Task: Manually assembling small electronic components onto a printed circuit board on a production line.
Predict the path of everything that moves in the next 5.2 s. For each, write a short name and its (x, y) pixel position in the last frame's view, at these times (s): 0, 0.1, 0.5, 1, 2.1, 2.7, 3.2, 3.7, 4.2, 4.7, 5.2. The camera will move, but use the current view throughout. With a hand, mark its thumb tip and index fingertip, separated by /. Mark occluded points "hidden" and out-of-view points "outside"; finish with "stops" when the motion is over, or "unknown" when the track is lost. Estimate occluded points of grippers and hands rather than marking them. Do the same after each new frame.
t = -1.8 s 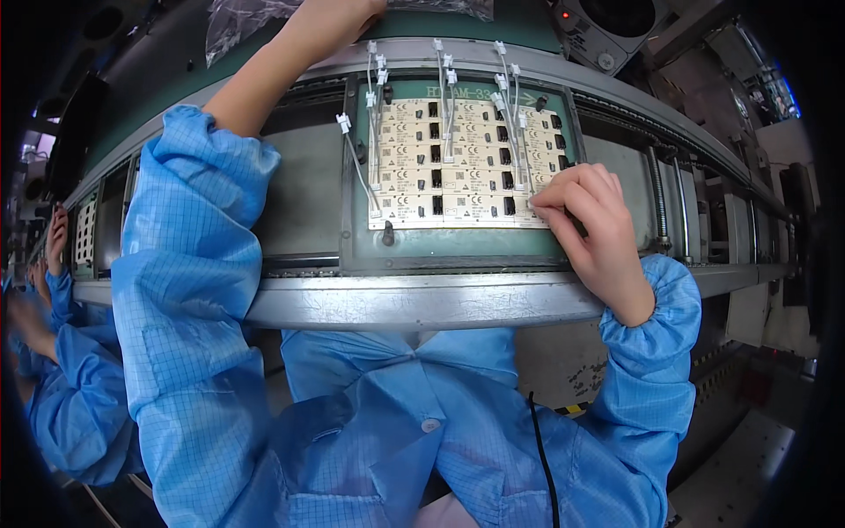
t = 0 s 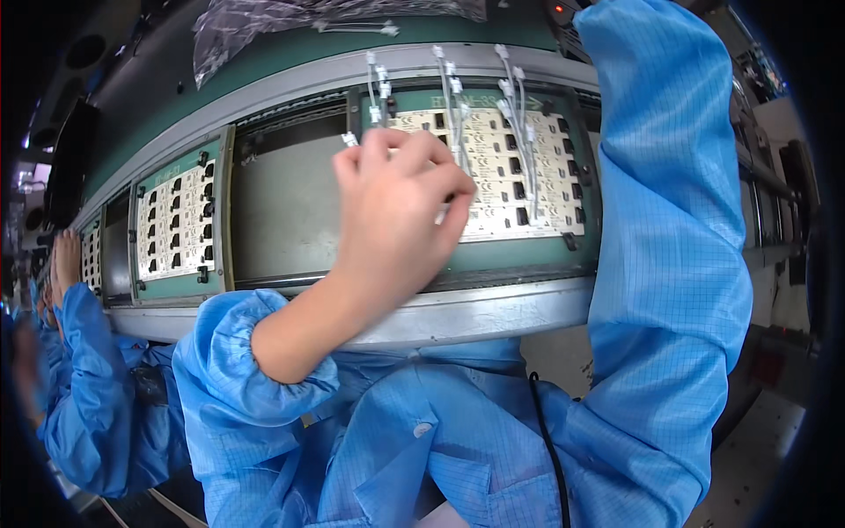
grey wire with white connector: (461, 148) (444, 158) (481, 162) stops
grey wire with white connector: hidden hidden hidden hidden (581, 12) (473, 188) (479, 187) (474, 193) (472, 203) stops
grey wire with white connector: (350, 141) (350, 141) (350, 141) (350, 141) (350, 141) (350, 141) (350, 141) (350, 141) (350, 141) (384, 189) (392, 192)
left hand: (456, 199)/(458, 196) (432, 213)/(434, 210) (453, 216)/(455, 214) (446, 213)/(448, 211) (464, 255)/(477, 232) (361, 182)/(365, 150) (389, 235)/(397, 224) (405, 238)/(407, 236) (391, 235)/(386, 224) (402, 165)/(411, 147) (409, 146)/(399, 115)
right hand: outside outside (538, 35)/(542, 33) (524, 39)/(515, 31) (674, 51)/(650, 28) (516, 242)/(505, 231) (514, 238)/(513, 232) (517, 262)/(505, 249) (564, 54)/(537, 32) (582, 80)/(559, 71) (576, 78)/(567, 71)

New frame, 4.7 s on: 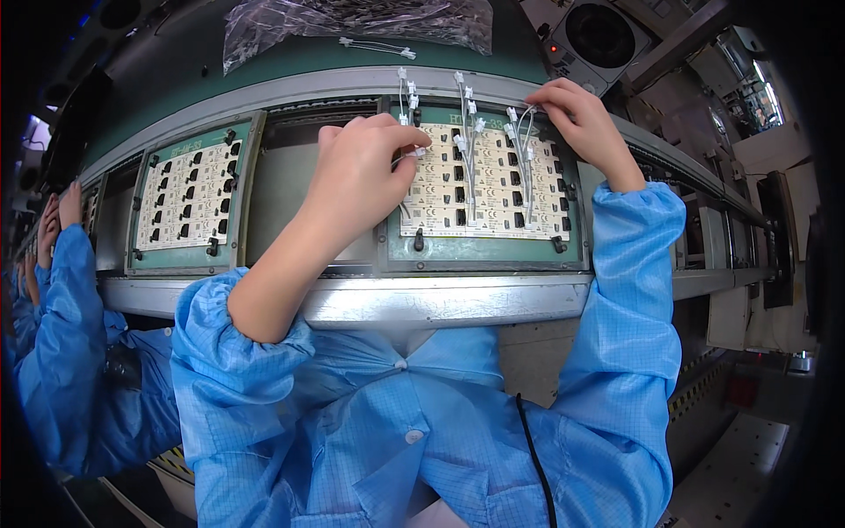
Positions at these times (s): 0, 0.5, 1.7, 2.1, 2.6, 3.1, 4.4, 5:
left hand: (414, 159)/(420, 147) (419, 145)/(412, 121) (512, 128)/(521, 120) (504, 101)/(501, 87) (471, 96)/(471, 68) (482, 101)/(490, 99) (415, 86)/(413, 76) (425, 86)/(410, 80)
right hand: (550, 106)/(532, 100) (546, 104)/(539, 99) (552, 120)/(555, 112) (540, 117)/(536, 112) (547, 107)/(535, 100) (528, 116)/(507, 94) (528, 106)/(511, 92) (530, 110)/(515, 97)

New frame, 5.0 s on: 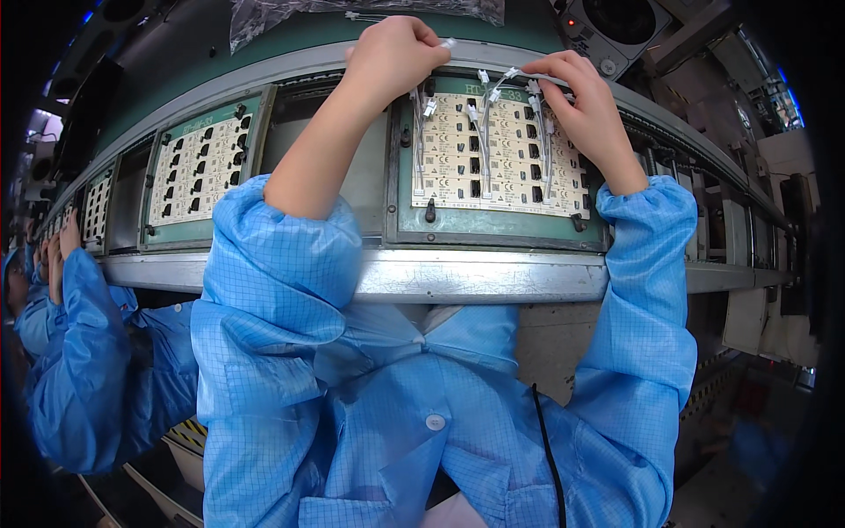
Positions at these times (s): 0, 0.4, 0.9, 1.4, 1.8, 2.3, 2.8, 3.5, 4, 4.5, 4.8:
left hand: (437, 58)/(422, 52) (447, 72)/(452, 71) (441, 78)/(449, 72) (426, 71)/(424, 58) (427, 72)/(420, 61) (428, 74)/(421, 68) (412, 83)/(422, 77) (406, 71)/(423, 72) (383, 45)/(401, 41) (416, 73)/(427, 76) (415, 81)/(430, 80)
right hand: (547, 83)/(531, 69) (536, 76)/(525, 63) (485, 74)/(497, 70) (486, 64)/(477, 52) (477, 78)/(500, 78) (468, 79)/(496, 83) (471, 90)/(477, 83) (507, 57)/(512, 54) (382, 134)/(405, 78) (541, 100)/(514, 85) (548, 105)/(521, 91)

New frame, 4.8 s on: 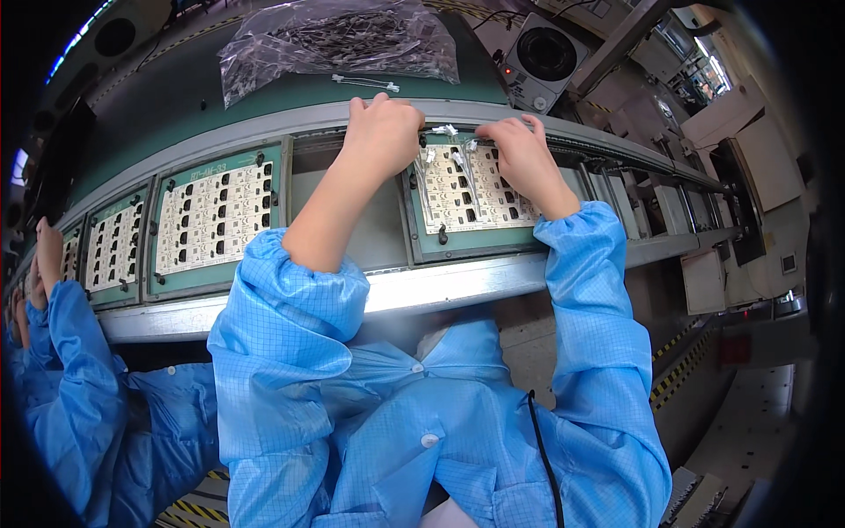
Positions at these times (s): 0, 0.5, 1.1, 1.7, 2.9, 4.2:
green carrier with cream circuit board: (473, 191) (473, 191) (493, 180) (614, 185) (689, 194) (706, 193)
green carrier with cream circuit board: (214, 219) (214, 219) (214, 219) (214, 219) (214, 165) (257, 203)
left hand: (402, 135)/(412, 134) (399, 124)/(410, 123) (391, 91)/(403, 83) (433, 148)/(452, 136) (336, 138)/(347, 125) (355, 184)/(364, 146)
right hand: (505, 145)/(483, 136) (505, 120)/(479, 110) (393, 200)/(401, 129) (588, 199)/(604, 154) (692, 207)/(702, 202) (546, 113)/(549, 93)

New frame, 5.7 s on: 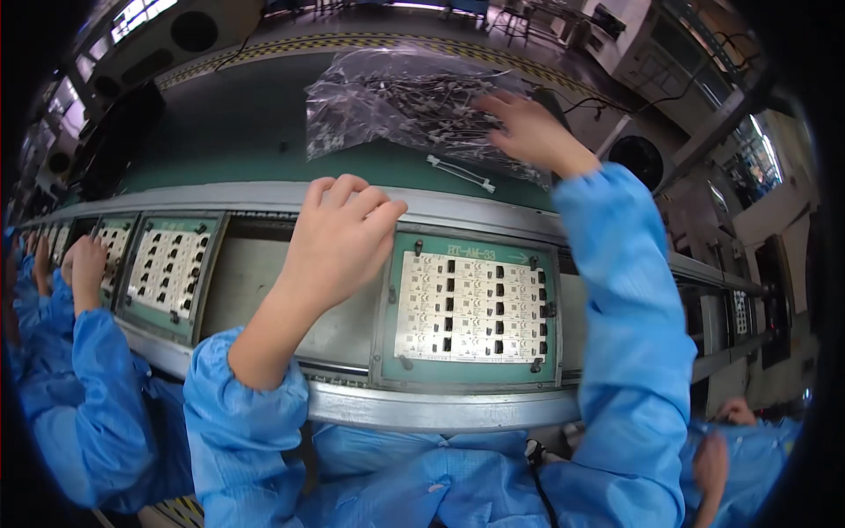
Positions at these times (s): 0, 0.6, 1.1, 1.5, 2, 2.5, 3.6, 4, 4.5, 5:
bunch of grey wires with white connectors: (469, 116) (440, 111) (477, 77) (428, 100) (401, 190) stops
grey wire with white connector: hidden hidden hidden hidden hidden hidden (403, 178) (513, 159) (531, 191) (509, 204)
left hand: (382, 227)/(399, 208) (378, 241)/(392, 224) (382, 246)/(394, 230) (382, 241)/(384, 234) (371, 230)/(375, 221) (353, 219)/(360, 210) (345, 211)/(351, 203) (377, 176)/(386, 162) (469, 194)/(478, 183) (461, 188)/(463, 179)
right hand: (499, 131)/(478, 103) (438, 122)/(438, 109) (477, 53)/(486, 51) (468, 94)/(469, 77) (467, 163)/(450, 136) (500, 200)/(491, 195) (421, 181)/(423, 176) (525, 153)/(528, 143) (536, 205)/(538, 209) (511, 225)/(515, 223)

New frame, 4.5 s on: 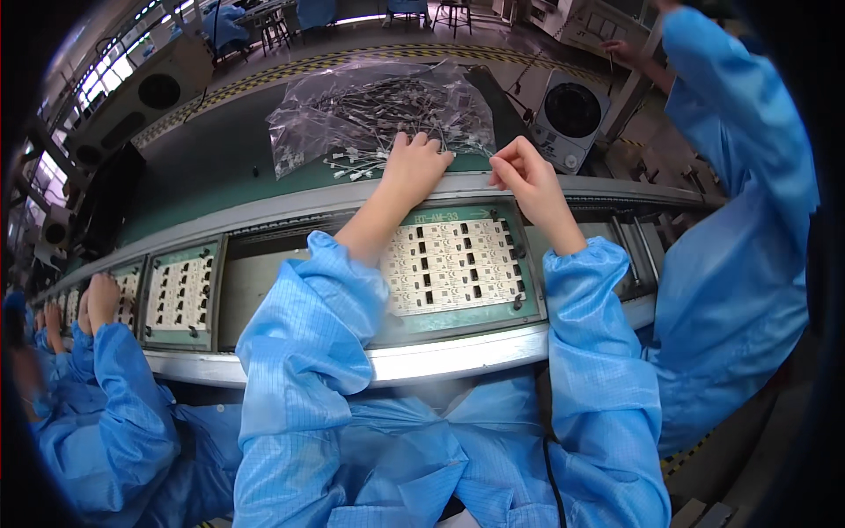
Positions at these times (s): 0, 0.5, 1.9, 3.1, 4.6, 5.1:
grey wire with white connector: (483, 149) (467, 164) (427, 200) stops
grey wire with white connector: hidden (435, 156) (381, 186) (379, 197) (386, 195) (379, 206)
grey wire with white connector: hidden hidden hidden (448, 143) (488, 143) (468, 164)
left hand: (438, 168)/(444, 157) (430, 165)/(430, 157) (337, 162)/(348, 152) (375, 229)/(379, 231) (380, 236)/(381, 233) (376, 254)/(379, 247)
right hand: (493, 162)/(496, 165) (475, 184)/(479, 182) (443, 226)/(444, 221) (459, 148)/(456, 141) (505, 151)/(501, 145) (488, 157)/(484, 157)

